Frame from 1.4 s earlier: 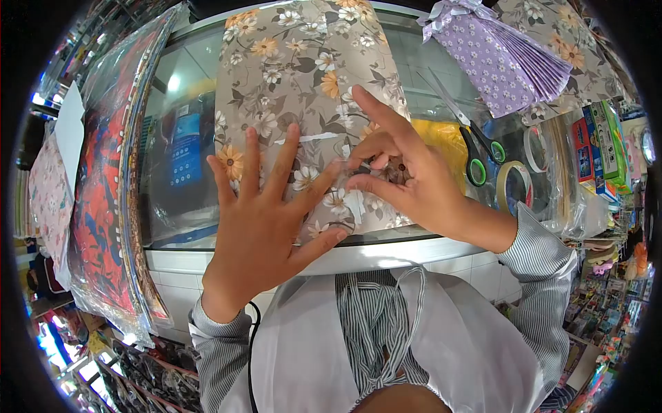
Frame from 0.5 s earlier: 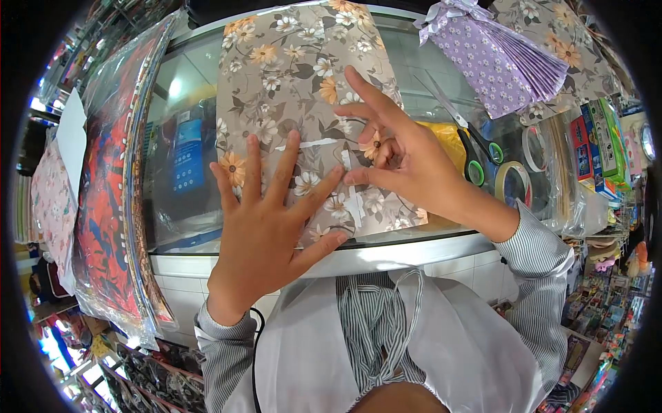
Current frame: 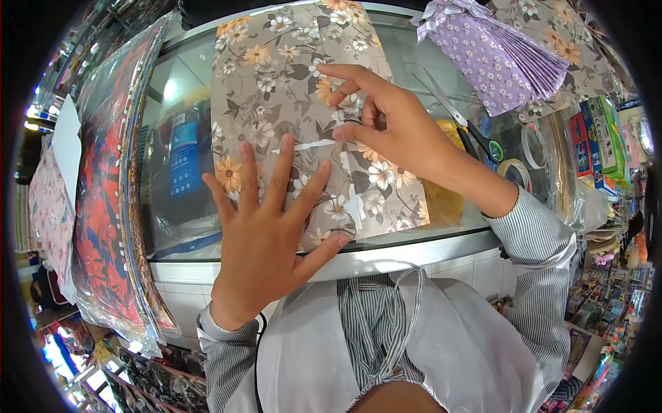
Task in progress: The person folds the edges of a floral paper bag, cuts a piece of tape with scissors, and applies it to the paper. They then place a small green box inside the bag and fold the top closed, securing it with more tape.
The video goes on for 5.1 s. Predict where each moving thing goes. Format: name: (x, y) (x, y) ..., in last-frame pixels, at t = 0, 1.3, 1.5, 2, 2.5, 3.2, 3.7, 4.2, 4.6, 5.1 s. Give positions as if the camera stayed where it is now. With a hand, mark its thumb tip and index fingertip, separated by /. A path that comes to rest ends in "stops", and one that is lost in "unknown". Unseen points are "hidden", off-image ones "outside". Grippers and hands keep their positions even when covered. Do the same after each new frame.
clear tape roll: (514, 180) (514, 180) (514, 180) (514, 180) (521, 194) (496, 219) (451, 189) (471, 184) stops
black and green scissors: (462, 126) (462, 126) (462, 126) (462, 126) (462, 126) (462, 126) (462, 126) (470, 140) (494, 148) (465, 279)
left hand: (337, 235)/(321, 165) (311, 140)/(274, 86) (288, 74)/(263, 40) (237, 73)/(235, 34) (432, 217)/(453, 189) (443, 246)/(442, 249) (275, 297)/(271, 310) (374, 323)/(376, 313) (392, 313)/(372, 320) (400, 305)/(371, 313)
right hand: (342, 140)/(320, 73) (312, 63)/(321, 23) (315, 68)/(319, 30) (528, 202)/(521, 160) (516, 234)/(523, 223) (477, 266)/(490, 255) (454, 217)/(457, 208) (493, 174)/(498, 153) (518, 181)/(516, 153) (486, 312)/(454, 297)

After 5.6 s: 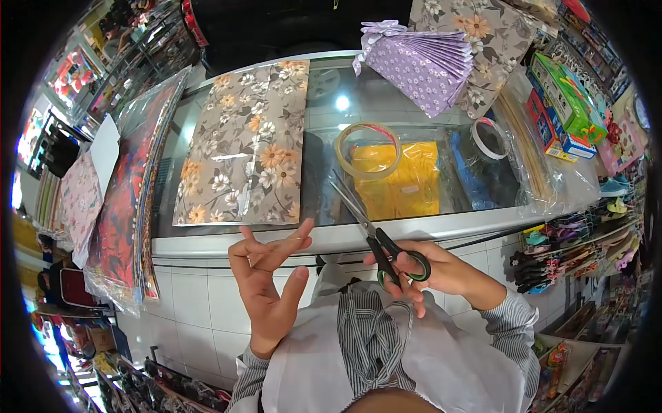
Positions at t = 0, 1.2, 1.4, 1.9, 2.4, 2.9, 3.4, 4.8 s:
clear tape roll: (368, 151) (368, 151) (368, 151) (368, 151) (368, 151) (384, 161) (418, 154) (415, 160)
black and green scissors: (374, 233) (382, 231) (386, 237) (460, 234) (448, 150) (466, 179) stops
strip of clear tape: hidden hidden hidden hidden (263, 208) (267, 200) (245, 206) (227, 66)
left hand: (306, 271)/(284, 243) (306, 268)/(270, 233) (319, 258)/(279, 209) (309, 240)/(267, 197) (297, 208)/(252, 206) (309, 205)/(254, 194) (275, 215)/(205, 190) (226, 128)/(210, 53)
right hand: (393, 250)/(367, 266) (406, 243)/(373, 269) (406, 254)/(373, 269) (463, 280)/(461, 231) (456, 186)/(446, 156) (409, 197)/(385, 182) (410, 191)/(401, 174) (242, 78)/(265, 51)

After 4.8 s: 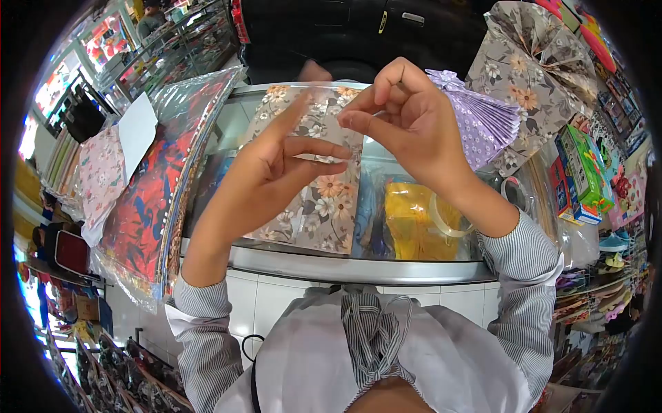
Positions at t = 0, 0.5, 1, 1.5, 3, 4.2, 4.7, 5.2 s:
strip of clear tape: (329, 100) (321, 54) (304, 112) (303, 122) (313, 124) (313, 127) (310, 134) (308, 134)
left hand: (315, 161)/(307, 76) (272, 167)/(286, 134) (311, 234)/(312, 195) (311, 233)/(307, 189) unknown
right hand: (345, 119)/(372, 100) (339, 77)/(340, 54) (309, 135)/(302, 99) (308, 145)/(310, 103) (313, 144)/(315, 105) (313, 148)/(315, 108) (312, 161)/(306, 116) (314, 158)/(303, 116)

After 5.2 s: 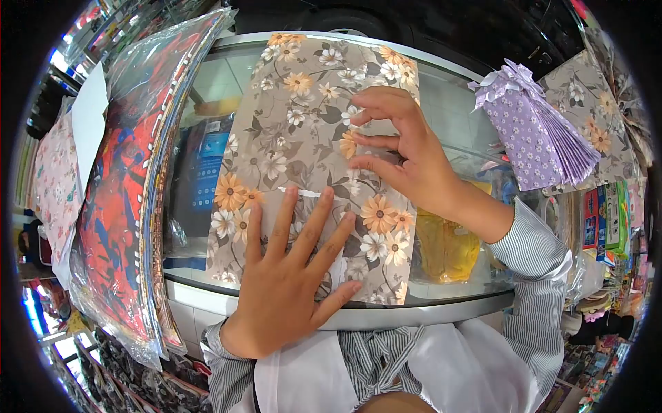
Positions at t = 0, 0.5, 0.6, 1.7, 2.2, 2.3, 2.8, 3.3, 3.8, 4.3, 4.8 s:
strip of clear tape: (354, 129) (354, 130) (353, 130) (355, 128) (357, 129) (358, 129) (358, 128) (357, 121) (357, 109) hidden hidden
right hand: (356, 164)/(352, 100) (357, 155)/(351, 107) (356, 157)/(351, 107) (354, 131)/(369, 53) (357, 115)/(365, 46) (356, 115)/(364, 44) (354, 114)/(379, 34) (353, 90)/(372, 22) (347, 83)/(361, 28) (413, 92)/(391, 77) (488, 310)/(478, 278)

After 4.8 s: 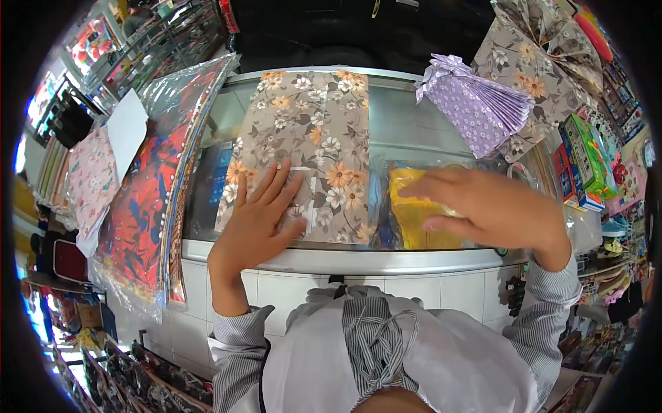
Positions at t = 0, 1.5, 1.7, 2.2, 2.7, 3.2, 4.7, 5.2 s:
taupe floral paper bag: (302, 153) (271, 136) (258, 145) (357, 103) (345, 156) (327, 169) (317, 165) (317, 165)
green toy box: (586, 155) (586, 155) (586, 155) (586, 155) (586, 155) (586, 155) (312, 171) (325, 165)
left hand: (301, 220)/(299, 174) (187, 178)/(172, 153) (133, 167)/(120, 139) (189, 188)/(161, 151) (256, 242)/(279, 217) (267, 267)/(286, 233) (295, 253)/(261, 184) (295, 255)/(264, 184)
right hand: (428, 226)/(409, 198) (371, 234)/(375, 176) (383, 147)/(413, 69) (433, 115)/(434, 102) (396, 249)/(423, 204) (385, 267)/(375, 252) (299, 241)/(316, 191) (294, 234)/(320, 181)

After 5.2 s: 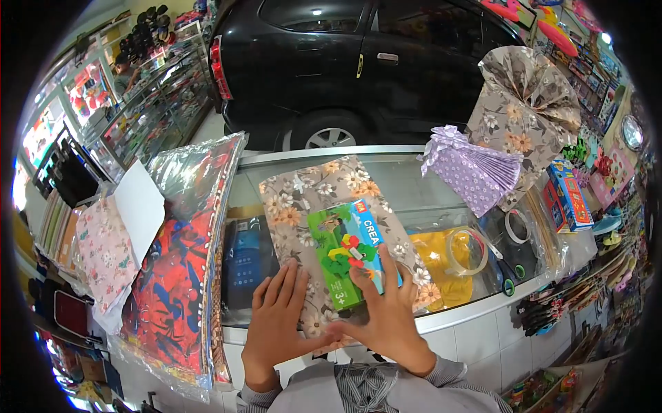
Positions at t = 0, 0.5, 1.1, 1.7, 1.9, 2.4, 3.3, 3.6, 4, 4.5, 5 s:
green toy box: (354, 254) (573, 226) (576, 183) (578, 190) stops
left hand: (336, 333)/(299, 275) (332, 333)/(302, 272) (322, 330)/(304, 272) (332, 357)/(326, 296) (324, 347)/(328, 322) (288, 313)/(282, 303) (351, 348)/(322, 309) (326, 339)/(310, 309) (310, 329)/(284, 286) (293, 326)/(287, 321) (299, 319)/(287, 318)
right hand: (334, 316)/(353, 270) (567, 262)/(590, 251) (563, 203)/(589, 181) (477, 325)/(481, 286) (422, 332)/(417, 292) (406, 299)/(406, 276) (374, 344)/(392, 293) (389, 330)/(401, 288) (406, 309)/(409, 278) (415, 305)/(415, 297) (410, 299)/(418, 293)

